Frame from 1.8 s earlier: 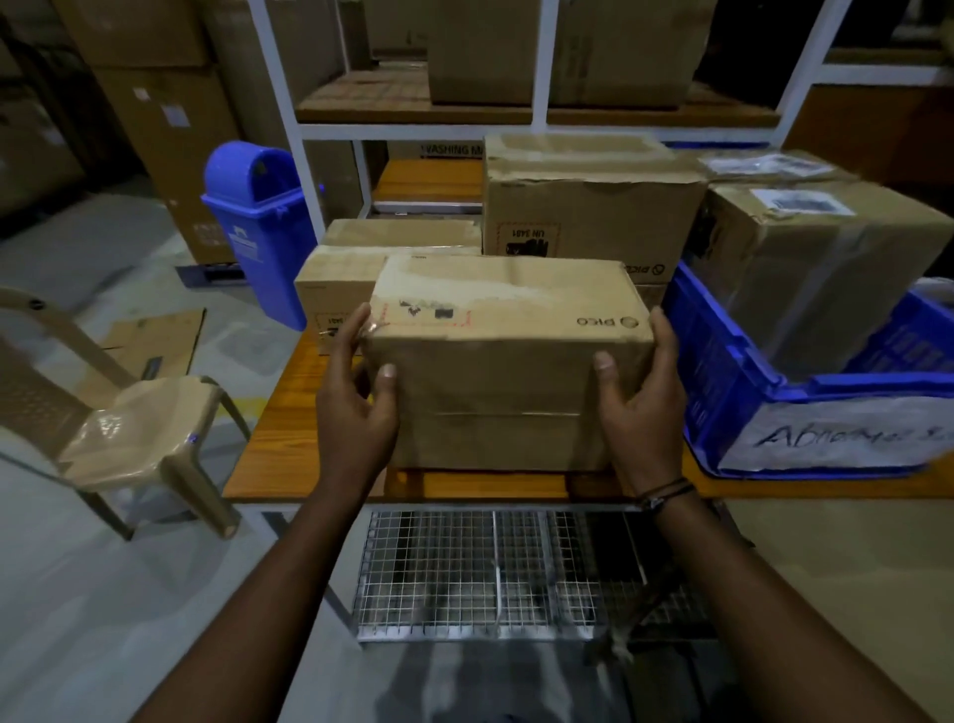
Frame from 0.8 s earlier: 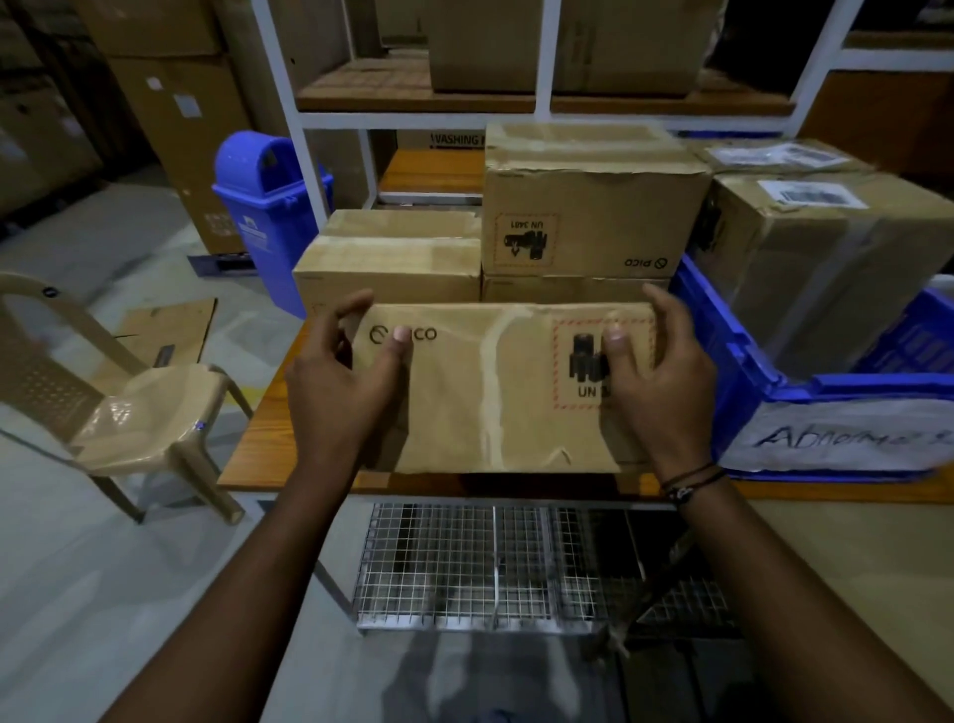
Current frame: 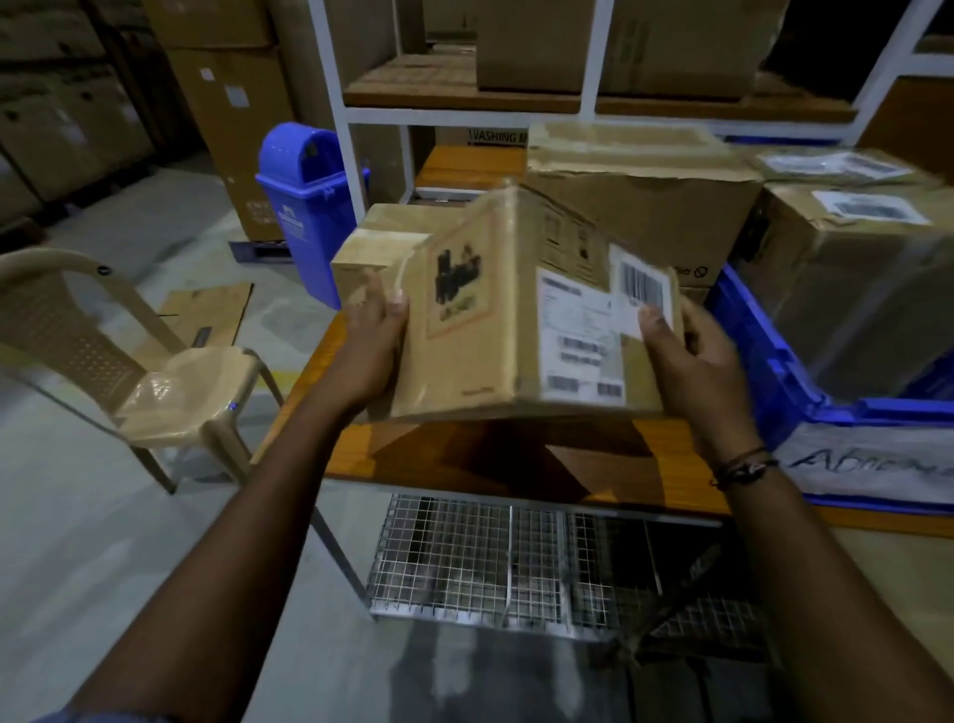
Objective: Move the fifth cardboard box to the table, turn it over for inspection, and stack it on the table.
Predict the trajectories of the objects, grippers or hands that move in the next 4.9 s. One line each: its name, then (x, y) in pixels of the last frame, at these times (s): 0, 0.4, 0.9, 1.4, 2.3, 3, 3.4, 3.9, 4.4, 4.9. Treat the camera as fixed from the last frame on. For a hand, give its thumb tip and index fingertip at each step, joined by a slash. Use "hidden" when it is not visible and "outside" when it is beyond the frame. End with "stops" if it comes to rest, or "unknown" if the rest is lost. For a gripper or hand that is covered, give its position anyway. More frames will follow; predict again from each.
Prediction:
taped PICO cardboard box: (525, 310) (532, 331) (548, 320) (529, 424) (534, 384) (535, 380) (533, 381) (547, 356) stops
left hand: (405, 283)/(377, 263) (415, 311)/(439, 318) (396, 271)/(424, 259) (411, 310)/(426, 293) (488, 357)/(474, 323) (489, 356)/(470, 321) (486, 359)/(450, 335) (507, 294)/(468, 244) (507, 288)/(468, 236) (486, 282)/(445, 240)
right hand: (643, 310)/(643, 297) (663, 336)/(633, 323) (684, 320)/(687, 277) (655, 367)/(632, 325) (520, 366)/(534, 340) (540, 361)/(562, 335) (608, 370)/(634, 352) (634, 289)/(685, 262) (524, 302)/(550, 255) (597, 294)/(657, 271)

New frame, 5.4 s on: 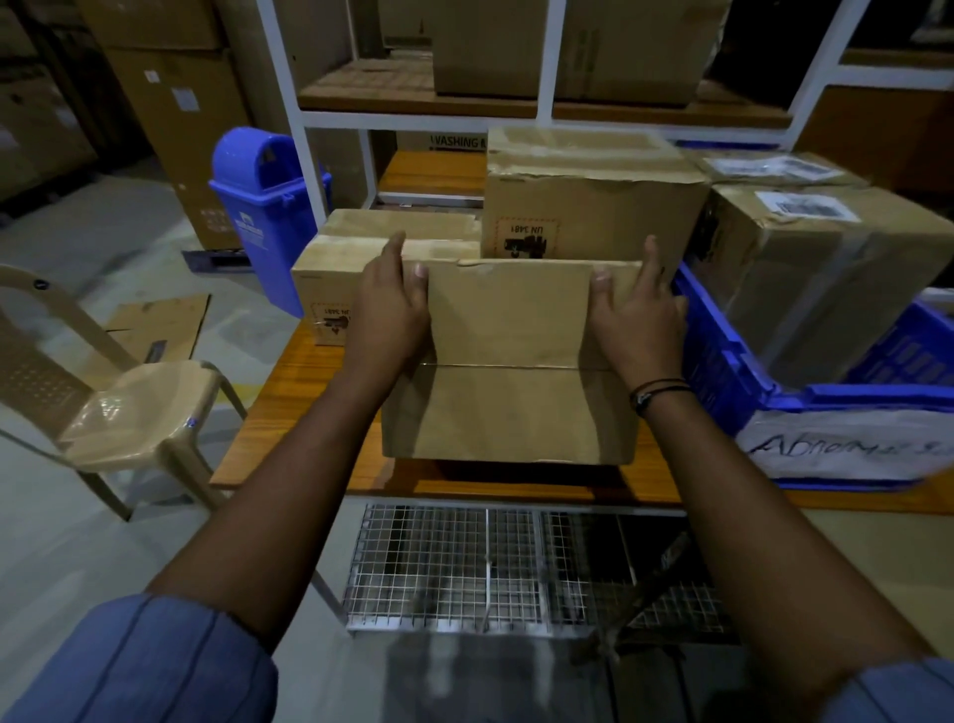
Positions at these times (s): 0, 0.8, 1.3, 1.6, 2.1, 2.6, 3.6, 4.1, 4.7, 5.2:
taped PICO cardboard box: (511, 361) (511, 339) (514, 342) (515, 383) (520, 346) (521, 339) (528, 298) (530, 310) (522, 307) (526, 303)
left hand: (419, 258)/(398, 221) (484, 337)/(441, 272) (429, 334)/(409, 277) (399, 278)/(398, 273) (464, 279)/(419, 231) (461, 277)/(421, 230) (426, 227)/(437, 245) (494, 262)/(450, 193) (488, 251)/(451, 183) (394, 315)/(437, 307)
right hand: (603, 269)/(651, 238) (519, 339)/(575, 282) (565, 364)/(638, 311) (597, 319)/(645, 274) (510, 304)/(565, 250) (535, 301)/(590, 247) (606, 266)/(657, 235) (513, 265)/(547, 206) (543, 258)/(596, 202) (649, 341)/(611, 331)

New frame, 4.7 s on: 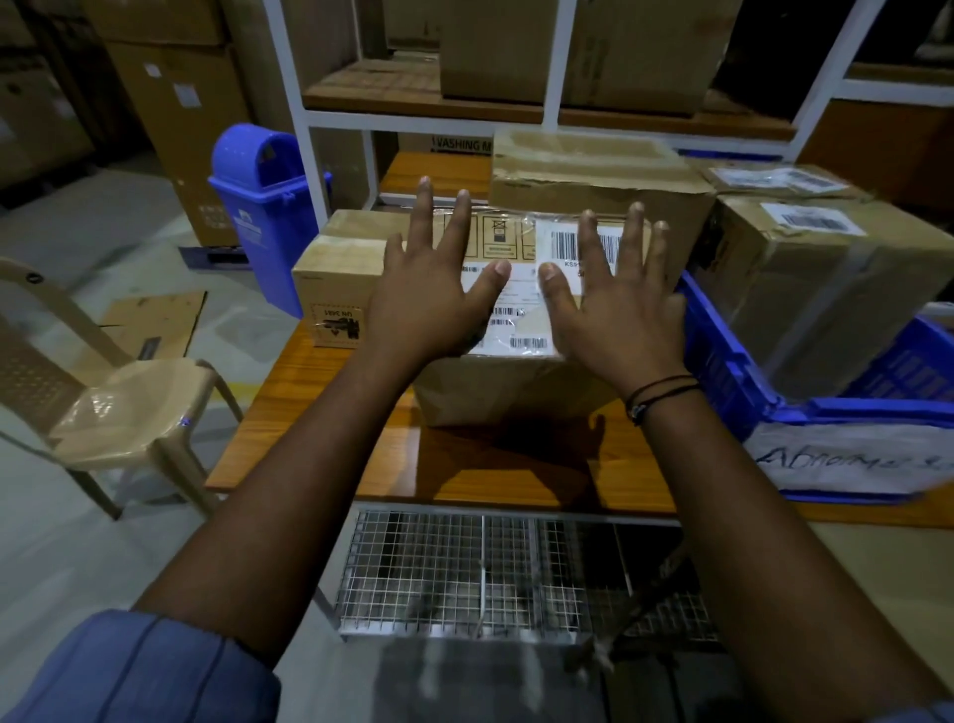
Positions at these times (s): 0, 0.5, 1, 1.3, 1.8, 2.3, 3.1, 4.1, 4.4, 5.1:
taped PICO cardboard box: (529, 316) (533, 311) (525, 282) (533, 282) (521, 379) (518, 383) (490, 411) (482, 391) stops
left hand: (496, 259)/(460, 189) (400, 322)/(443, 314) (387, 275)/(418, 256) (432, 303)/(404, 224) (471, 327)/(435, 291) (477, 346)/(417, 280) (386, 305)/(370, 297) (427, 360)/(396, 317) (428, 361)/(394, 319) (445, 452)/(403, 342)
right hand: (552, 267)/(606, 211) (656, 352)/(617, 341) (693, 303)/(660, 284) (711, 293)/(687, 259) (577, 331)/(649, 267) (560, 339)/(620, 298) (468, 474)/(472, 364) (469, 375)/(487, 336) (490, 363)/(520, 345) (511, 451)/(539, 347)

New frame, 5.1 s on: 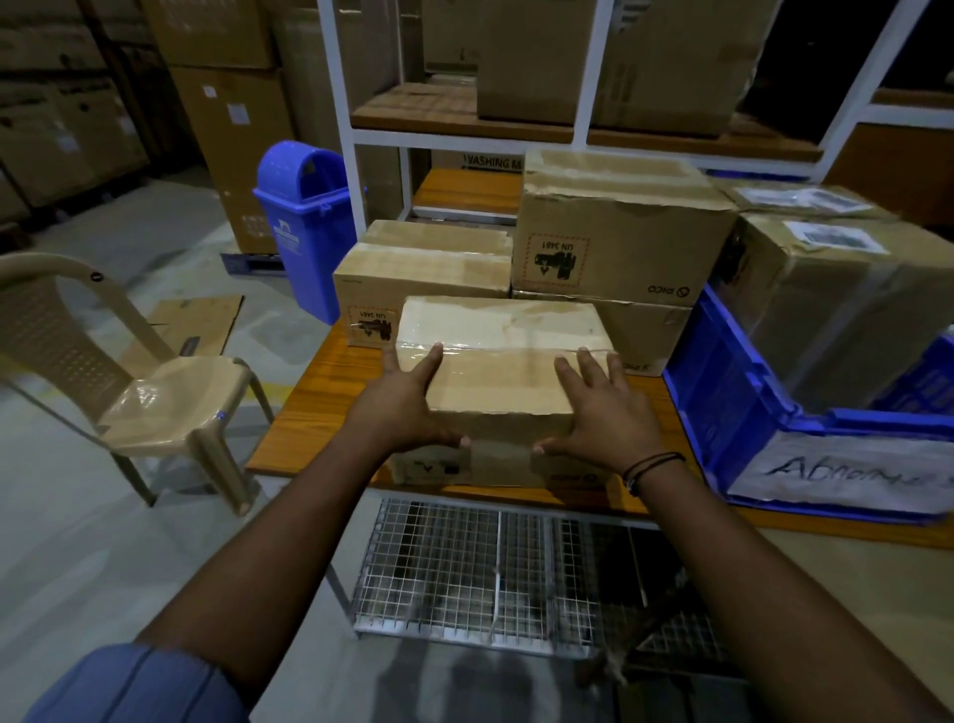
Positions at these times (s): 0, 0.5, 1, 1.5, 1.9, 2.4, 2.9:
taped PICO cardboard box: (504, 391) (503, 393) (483, 392) (393, 278) (410, 247) (426, 211) (426, 208)
left hand: (470, 444)/(434, 341) (470, 442)/(435, 343) (465, 410)/(415, 343) (356, 302)/(294, 230) (371, 245)/(332, 200) (384, 202)/(361, 168) (387, 195)/(360, 158)
right hand: (532, 447)/(562, 350) (533, 446)/(561, 354) (510, 410)/(542, 353) (423, 299)/(459, 239) (420, 240)/(458, 213) (427, 199)/(472, 181) (434, 197)/(474, 181)

